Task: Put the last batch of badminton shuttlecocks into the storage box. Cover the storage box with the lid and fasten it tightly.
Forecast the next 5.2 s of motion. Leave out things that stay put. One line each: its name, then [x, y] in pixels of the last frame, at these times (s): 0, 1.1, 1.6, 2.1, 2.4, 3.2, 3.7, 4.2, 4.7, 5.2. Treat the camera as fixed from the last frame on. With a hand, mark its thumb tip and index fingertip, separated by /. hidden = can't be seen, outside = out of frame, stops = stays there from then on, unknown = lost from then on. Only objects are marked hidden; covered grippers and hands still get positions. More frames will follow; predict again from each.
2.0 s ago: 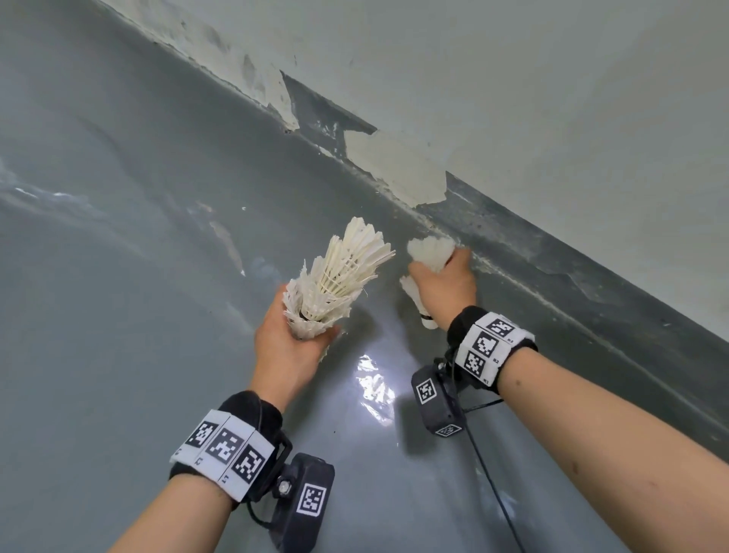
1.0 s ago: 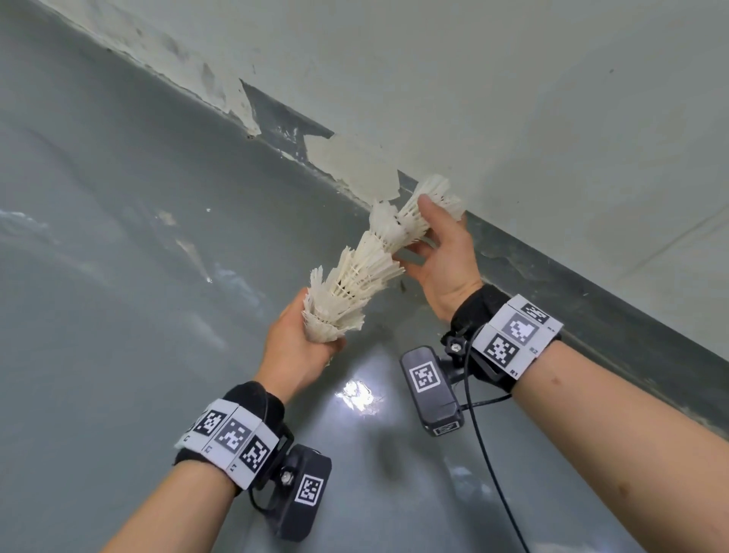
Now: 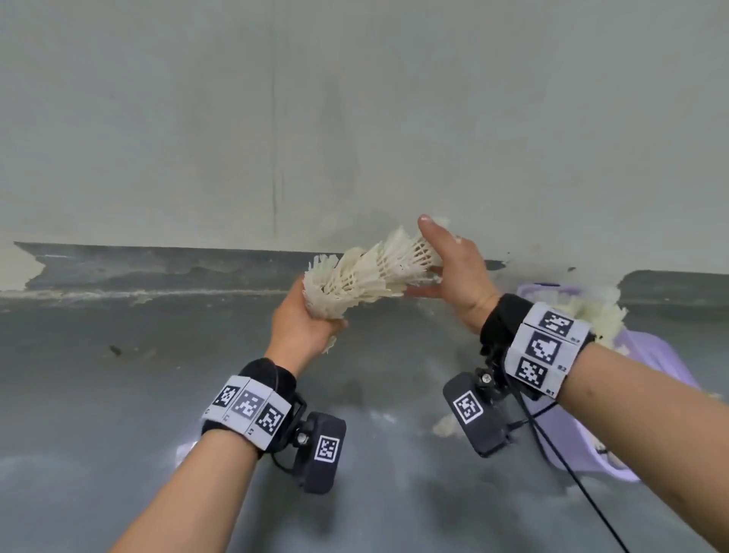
stack of white shuttlecocks: [367, 274] [599, 303] [550, 320] [553, 330] [553, 327] [557, 326] [578, 331] [577, 333] [558, 329] [499, 356]
purple storage box: [581, 382] [581, 382] [581, 382] [581, 382] [581, 382] [581, 382] [581, 382] [566, 377] [554, 366] [499, 375]
purple lid with handle: [661, 365] [661, 365] [661, 365] [661, 365] [661, 365] [661, 365] [661, 365] outside outside outside
left hand: [350, 324]/[329, 281] [660, 336]/[582, 322] [610, 360]/[592, 325] [608, 367]/[586, 329] [610, 363]/[595, 323] [608, 361]/[585, 323] [636, 359]/[619, 319] [543, 344]/[507, 335] [520, 356]/[496, 357] [479, 384]/[463, 394]
right hand: [413, 220]/[402, 246] [677, 259]/[685, 251] [574, 290]/[567, 277] [577, 299]/[593, 318] [583, 294]/[570, 312] [599, 309]/[597, 279] [684, 360]/[679, 345] [633, 442]/[632, 430] [685, 419]/[689, 413] [696, 351]/[703, 346]

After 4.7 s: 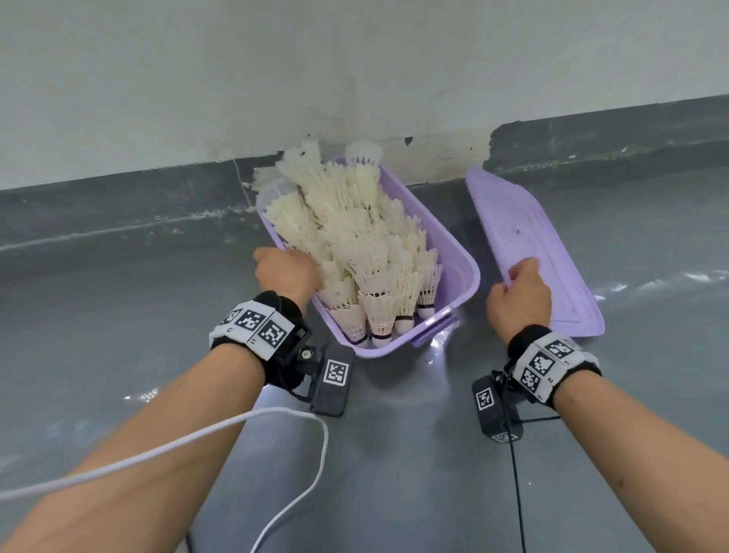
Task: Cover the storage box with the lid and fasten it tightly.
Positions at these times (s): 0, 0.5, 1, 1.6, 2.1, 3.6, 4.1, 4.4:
stack of white shuttlecocks: [334, 211] [215, 252] [192, 289] [205, 299] hidden hidden hidden hidden
purple storage box: [367, 257] [257, 276] [232, 312] [222, 327] stops
purple lid with handle: [533, 253] [386, 155] [221, 69] [190, 19] [161, 256] [202, 263] [236, 301] [245, 301]
left hand: [290, 251]/[274, 257] [206, 288]/[208, 302] [213, 365]/[215, 351] [13, 231]/[1, 253] outside [32, 237]/[36, 274] [89, 282]/[112, 296] [104, 275]/[118, 302]
right hand: [505, 287]/[510, 279] [420, 197]/[430, 190] [332, 142]/[347, 133] [329, 35]/[327, 20] [272, 184]/[249, 189] [312, 187]/[324, 223] [326, 243]/[357, 242] [337, 248]/[359, 269]

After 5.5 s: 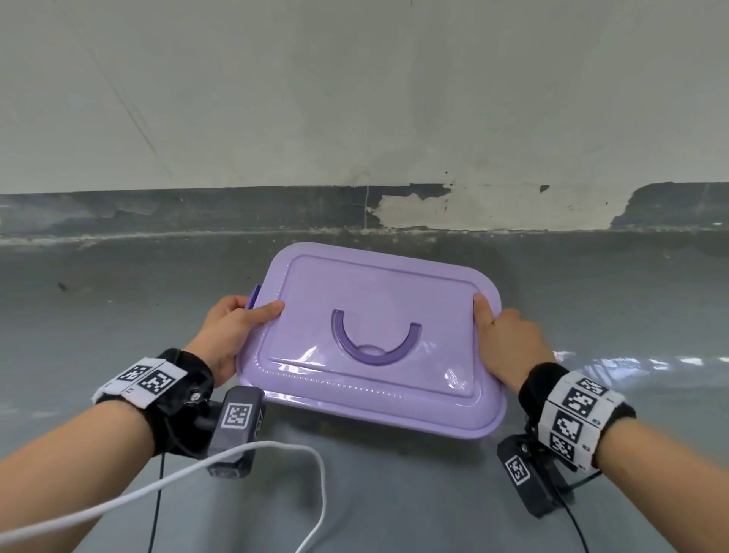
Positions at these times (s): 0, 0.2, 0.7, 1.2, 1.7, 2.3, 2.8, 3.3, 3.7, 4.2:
purple lid with handle: [374, 339] [373, 336] [373, 335] [375, 336] [373, 335] [371, 311] stops
left hand: [282, 306]/[262, 309] [282, 304]/[258, 303] [283, 300]/[264, 304] [275, 295]/[265, 325] [261, 284]/[259, 315] [250, 270]/[250, 303] [203, 306]/[208, 315] [221, 308]/[227, 318] [235, 302]/[238, 311] [246, 297]/[250, 303]
right hand: [477, 298]/[497, 329] [476, 295]/[495, 336] [475, 296]/[497, 337] [478, 297]/[499, 336] [494, 307]/[474, 341] [479, 280]/[481, 317] [494, 285]/[499, 300] [502, 291]/[511, 304] [494, 289]/[497, 297] [485, 300]/[502, 298]

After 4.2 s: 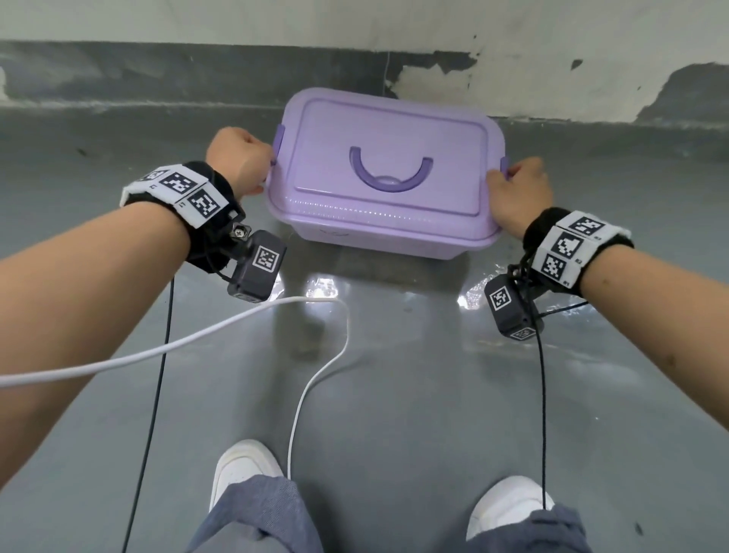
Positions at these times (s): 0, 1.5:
left hand: [269, 153]/[273, 158] [262, 135]/[271, 146]
right hand: [497, 169]/[514, 172] [496, 163]/[521, 152]

